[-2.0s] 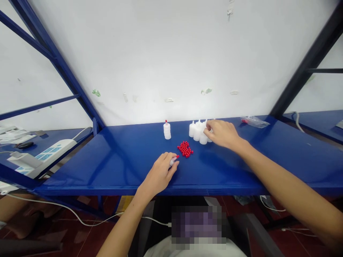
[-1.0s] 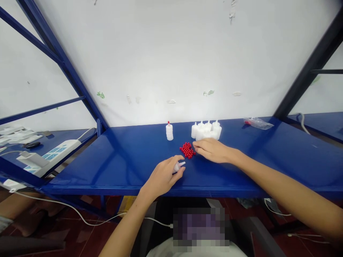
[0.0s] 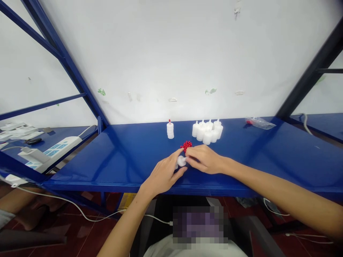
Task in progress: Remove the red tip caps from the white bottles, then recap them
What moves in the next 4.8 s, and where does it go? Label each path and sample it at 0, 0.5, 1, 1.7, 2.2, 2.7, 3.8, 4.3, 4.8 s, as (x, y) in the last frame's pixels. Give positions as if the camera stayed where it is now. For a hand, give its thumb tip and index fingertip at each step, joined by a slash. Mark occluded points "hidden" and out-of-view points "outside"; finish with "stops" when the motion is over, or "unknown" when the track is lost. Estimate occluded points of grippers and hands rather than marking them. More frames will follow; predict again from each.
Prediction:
white bottle with red tip: (170, 130) (170, 130) (170, 130) (170, 130) (170, 130) (171, 130) (165, 158) (167, 158) (173, 162)
left hand: (185, 168)/(186, 152) (185, 165)/(184, 163) (183, 167)/(179, 170) (184, 165)/(181, 164) (187, 169)/(183, 162) (171, 127)/(168, 126) (171, 156)/(172, 151) (172, 160)/(171, 157) (178, 162)/(176, 160)
right hand: (188, 158)/(191, 161) (213, 126)/(215, 130) (182, 166)/(185, 165) (198, 150)/(202, 152) (185, 163)/(189, 165) (222, 121)/(223, 126) (222, 128)/(219, 126) (220, 126)/(215, 125) (208, 130)/(204, 129)

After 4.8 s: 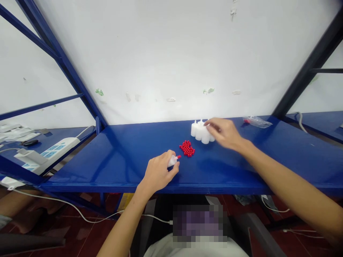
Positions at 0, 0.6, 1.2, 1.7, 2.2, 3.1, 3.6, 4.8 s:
left hand: (177, 162)/(175, 159) (179, 166)/(180, 165) (179, 163)/(178, 159) (180, 164)/(179, 159) (182, 165)/(180, 157) (183, 166)/(180, 161) (179, 164)/(181, 162) (184, 168)/(182, 155)
right hand: (206, 130)/(202, 129) (183, 163)/(189, 167) (196, 152)/(200, 153) (192, 152)/(194, 154) (188, 155)/(191, 158) (183, 162)/(187, 162) (185, 159)/(190, 164) (183, 160)/(185, 161)

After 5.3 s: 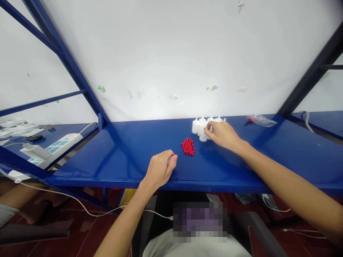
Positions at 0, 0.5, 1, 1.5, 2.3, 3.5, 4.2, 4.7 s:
white bottle with red tip: (171, 158) (176, 158) (179, 161) (176, 159) (179, 160) (177, 164) (176, 160) (176, 159)
left hand: (175, 155)/(172, 165) (182, 160)/(184, 153) (182, 162)/(184, 160) (183, 161)/(180, 159) (187, 165)/(181, 161) (182, 164)/(179, 166) (179, 159)/(180, 160) (180, 161)/(181, 159)
right hand: (205, 129)/(208, 132) (190, 145)/(201, 149) (186, 158)/(189, 161) (197, 146)/(201, 148) (190, 152)/(193, 153) (184, 164)/(184, 163) (196, 145)/(202, 147) (200, 150)/(200, 151)

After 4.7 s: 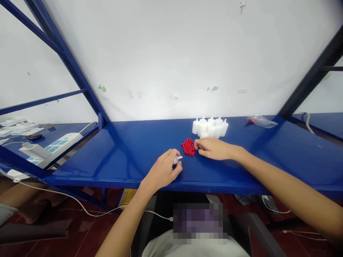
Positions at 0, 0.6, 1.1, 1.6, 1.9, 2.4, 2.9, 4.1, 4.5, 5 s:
white squeeze bottle: (204, 136) (204, 136) (204, 136) (204, 136) (204, 136) (204, 136) (204, 136) (207, 138) (207, 141) (200, 158)
left hand: (180, 161)/(181, 160) (184, 162)/(184, 155) (183, 160)/(180, 166) (182, 164)/(180, 167) (182, 162)/(185, 158) (184, 163)/(182, 161) (187, 168)/(185, 157) (181, 161)/(179, 167) (186, 164)/(184, 168) (188, 170)/(189, 160)
right hand: (200, 150)/(200, 151) (193, 146)/(194, 149) (208, 126)/(209, 126) (182, 163)/(187, 163) (193, 149)/(199, 154) (199, 150)/(200, 151) (184, 160)/(186, 161) (207, 129)/(209, 132) (206, 132)/(208, 135) (198, 151)/(204, 149)

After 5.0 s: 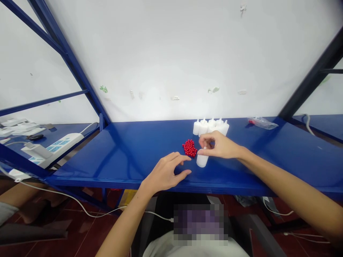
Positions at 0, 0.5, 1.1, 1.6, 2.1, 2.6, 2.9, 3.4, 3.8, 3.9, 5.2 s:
white squeeze bottle: (202, 158) (182, 161) (179, 158) (183, 161) (181, 163) (182, 169) (182, 165) (190, 164) (206, 142) (206, 137) (203, 143)
white nozzle cap with red tip: hidden hidden hidden hidden hidden hidden hidden (188, 164) (171, 145) stops
left hand: (189, 171)/(191, 161) (184, 163)/(187, 154) (180, 160)/(186, 155) (187, 162)/(186, 152) (181, 159)/(175, 143) (178, 161)/(179, 150) (187, 172)/(188, 157) (187, 171)/(188, 163) (173, 150)/(169, 141) (172, 148)/(170, 141) (185, 152)/(186, 150)
right hand: (200, 152)/(205, 149) (197, 147)/(205, 151) (196, 149)/(198, 149) (180, 152)/(181, 153) (178, 154)/(177, 151) (171, 154)/(177, 169) (176, 163)/(185, 172) (179, 170)/(188, 172) (197, 134)/(199, 148) (199, 129)/(201, 143) (198, 137)/(201, 148)

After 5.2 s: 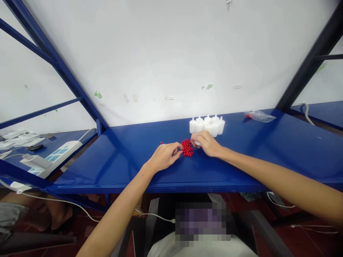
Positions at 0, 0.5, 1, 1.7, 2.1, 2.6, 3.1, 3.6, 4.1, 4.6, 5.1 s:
left hand: (182, 152)/(183, 151) (193, 139)/(193, 137) (196, 142)/(197, 140) (195, 143)/(195, 142) (195, 142)/(197, 142) (158, 137)/(157, 138) (169, 144)/(170, 140) (185, 155)/(181, 156) (188, 146)/(190, 145) (190, 149)/(192, 147) (160, 132)/(157, 138)
right hand: (192, 137)/(196, 147) (191, 134)/(196, 146) (192, 137)/(190, 147) (194, 139)/(197, 147) (194, 139)/(197, 149) (198, 131)/(198, 141) (194, 133)/(196, 143) (193, 136)/(195, 145) (188, 142)/(192, 151) (190, 146)/(193, 154) (189, 139)/(195, 140)

